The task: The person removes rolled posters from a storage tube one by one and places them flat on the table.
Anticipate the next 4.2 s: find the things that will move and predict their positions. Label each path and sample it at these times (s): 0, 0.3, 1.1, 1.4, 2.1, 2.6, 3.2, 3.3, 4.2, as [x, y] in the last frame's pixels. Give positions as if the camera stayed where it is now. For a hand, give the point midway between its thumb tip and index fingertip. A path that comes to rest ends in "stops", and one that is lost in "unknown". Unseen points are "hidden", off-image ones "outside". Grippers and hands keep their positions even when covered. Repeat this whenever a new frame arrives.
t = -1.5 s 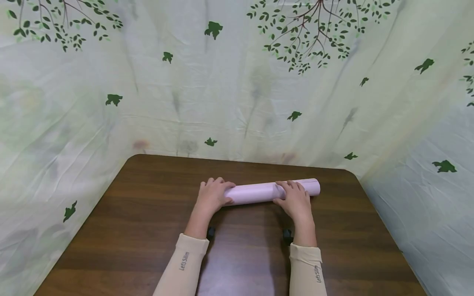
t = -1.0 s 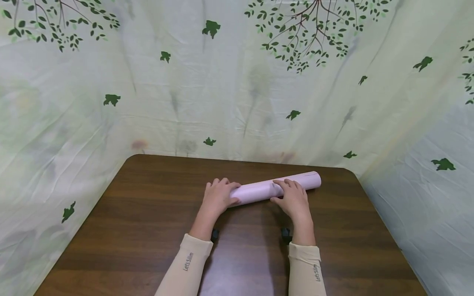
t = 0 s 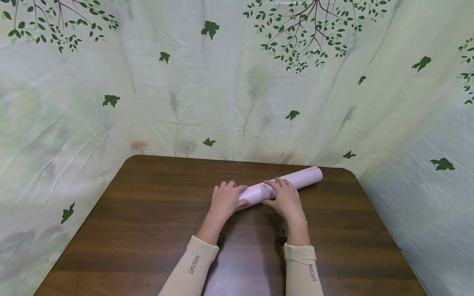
pink storage tube: [275, 187] [278, 187] [280, 186] [281, 186] [283, 187] [290, 189] [295, 188] [295, 188] hidden
left hand: [242, 195] [244, 194] [242, 192] [244, 193] [237, 187] [230, 184] [233, 187] [234, 189] [237, 191]
right hand: [257, 191] [253, 192] [246, 197] [245, 197] [248, 195] [255, 193] [259, 191] [259, 191] unknown

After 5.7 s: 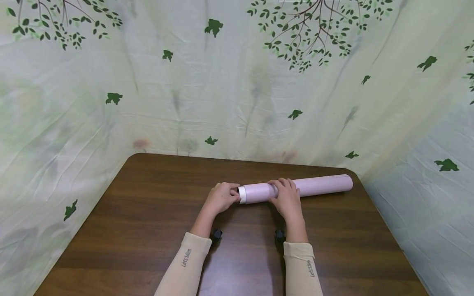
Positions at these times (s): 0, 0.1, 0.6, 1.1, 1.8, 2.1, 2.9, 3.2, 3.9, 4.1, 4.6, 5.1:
pink storage tube: [298, 187] [299, 188] [301, 188] [304, 188] [306, 188] [309, 188] [312, 189] [314, 189] stops
right hand: [262, 191] [262, 191] [265, 191] [267, 191] [271, 190] [272, 191] [276, 191] stops

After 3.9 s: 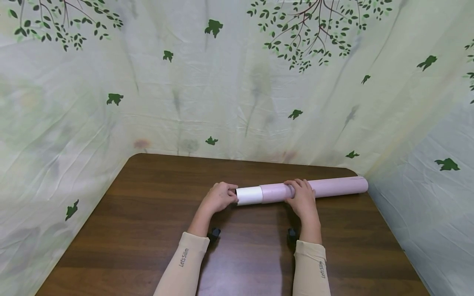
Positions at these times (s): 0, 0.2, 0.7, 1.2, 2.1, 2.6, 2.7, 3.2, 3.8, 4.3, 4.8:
left hand: [232, 193] [231, 193] [228, 194] [226, 194] [222, 194] [220, 194] [220, 194] [220, 193] [219, 194] [216, 193] [214, 193]

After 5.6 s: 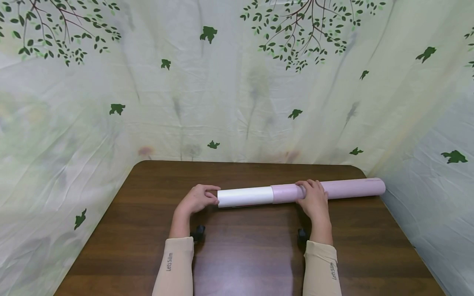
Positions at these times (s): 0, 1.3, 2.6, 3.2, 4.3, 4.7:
white rolled poster: [245, 197] [244, 196] [240, 196] [237, 196] [233, 195] [231, 196]
left hand: [212, 195] [206, 195] [197, 195] [191, 194] [185, 195] [181, 194]

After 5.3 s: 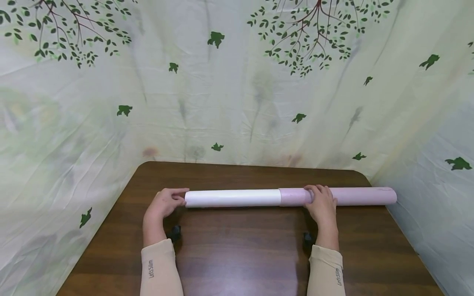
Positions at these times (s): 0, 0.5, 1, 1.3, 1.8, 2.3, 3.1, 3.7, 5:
pink storage tube: [338, 197] [338, 196] [338, 196] [340, 197] [342, 198] [342, 198] [342, 199] [345, 205] [344, 212]
white rolled poster: [233, 198] [230, 199] [227, 198] [224, 198] stops
left hand: [180, 196] [175, 197] [169, 197] [161, 198] [157, 200] stops
right hand: [297, 196] [297, 196] [298, 196] [299, 196] [300, 196] [300, 196] [300, 196] [300, 193] [313, 194]

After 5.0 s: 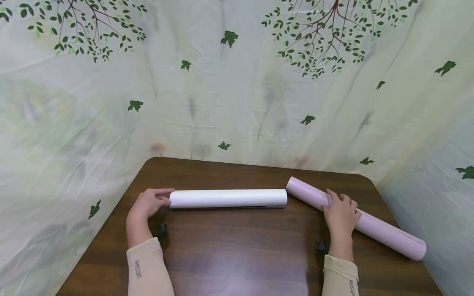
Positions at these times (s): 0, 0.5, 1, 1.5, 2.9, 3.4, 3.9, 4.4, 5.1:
pink storage tube: [351, 215] [350, 216] [351, 217] [350, 217] [333, 205] [324, 199] [313, 192] [304, 187] [289, 180]
white rolled poster: [228, 198] [228, 199] [228, 198] [229, 199] [236, 203] [238, 204] [241, 206] [245, 208] [249, 209]
left hand: [165, 196] [164, 196] [165, 196] [166, 196] [175, 196] [176, 196] [180, 196] [183, 197] [187, 199]
right hand: [319, 197] [362, 217] [379, 232] [379, 233] [362, 216] [351, 209] [339, 202] [329, 194] [314, 184]

